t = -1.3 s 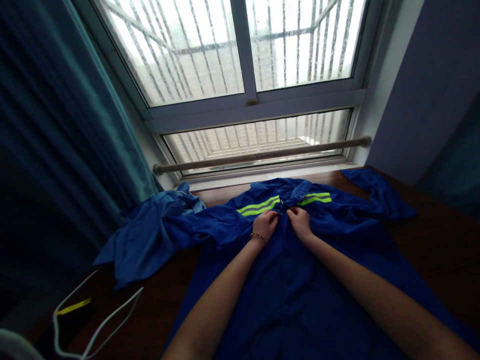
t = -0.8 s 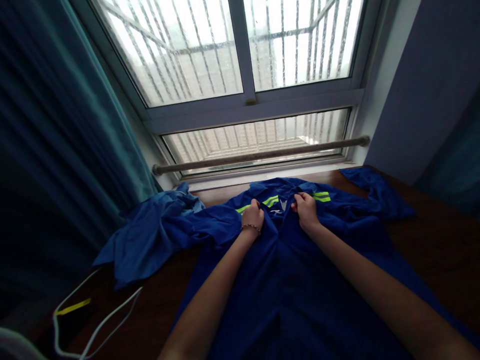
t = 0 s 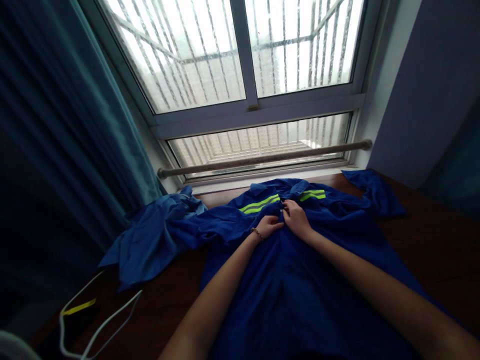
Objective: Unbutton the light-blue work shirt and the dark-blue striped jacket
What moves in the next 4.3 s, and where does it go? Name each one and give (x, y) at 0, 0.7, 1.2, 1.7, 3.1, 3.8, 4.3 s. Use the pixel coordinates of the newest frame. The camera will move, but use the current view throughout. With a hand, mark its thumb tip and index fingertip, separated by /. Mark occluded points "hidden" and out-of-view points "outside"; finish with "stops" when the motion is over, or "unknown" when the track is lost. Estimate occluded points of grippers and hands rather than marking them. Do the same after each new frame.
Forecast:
left hand: (286, 225)/(276, 229) (283, 227)/(277, 231) (282, 228)/(283, 230) (292, 235)/(288, 232) (286, 246)/(284, 256) (292, 260)/(290, 251) (267, 237)/(268, 232)
right hand: (285, 213)/(281, 209) (284, 230)/(282, 233) (286, 228)/(285, 221) (292, 211)/(294, 212) (290, 251)/(291, 253) (299, 231)/(300, 236) (311, 218)/(313, 218)

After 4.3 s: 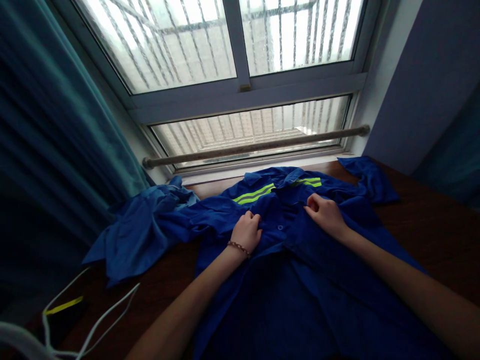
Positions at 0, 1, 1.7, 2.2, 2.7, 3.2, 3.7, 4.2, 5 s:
dark-blue striped jacket: (285, 246) (288, 248) (288, 249) (289, 249) (289, 244) (302, 247) (187, 228) (112, 216) (127, 241)
left hand: (261, 227)/(263, 222) (294, 248)/(288, 238) (292, 244)/(285, 235) (293, 269)/(287, 220) (266, 230)/(248, 202) (305, 257)/(291, 225) unknown
right hand: (307, 206)/(309, 207) (292, 241)/(292, 240) (289, 250)/(285, 243) (294, 242)/(289, 235) (324, 214)/(322, 198) (289, 242)/(282, 226) (301, 226)/(286, 217) (319, 225)/(315, 229) (317, 230)/(314, 235)

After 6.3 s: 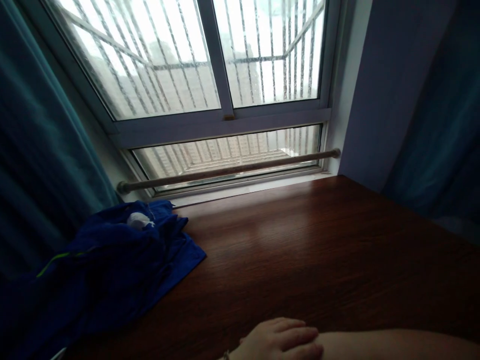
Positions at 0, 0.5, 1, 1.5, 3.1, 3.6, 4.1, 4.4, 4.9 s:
dark-blue striped jacket: (109, 272) (109, 272) (109, 272) (101, 274) (195, 263) (248, 266) (250, 267) (247, 268) (253, 263)
left hand: outside/(322, 351) outside/(316, 340) (242, 273)/(250, 259) (175, 244)/(172, 238) (246, 286)/(240, 291) outside/(259, 352) (272, 357)/(280, 344) outside/(273, 308) (228, 257)/(231, 245)

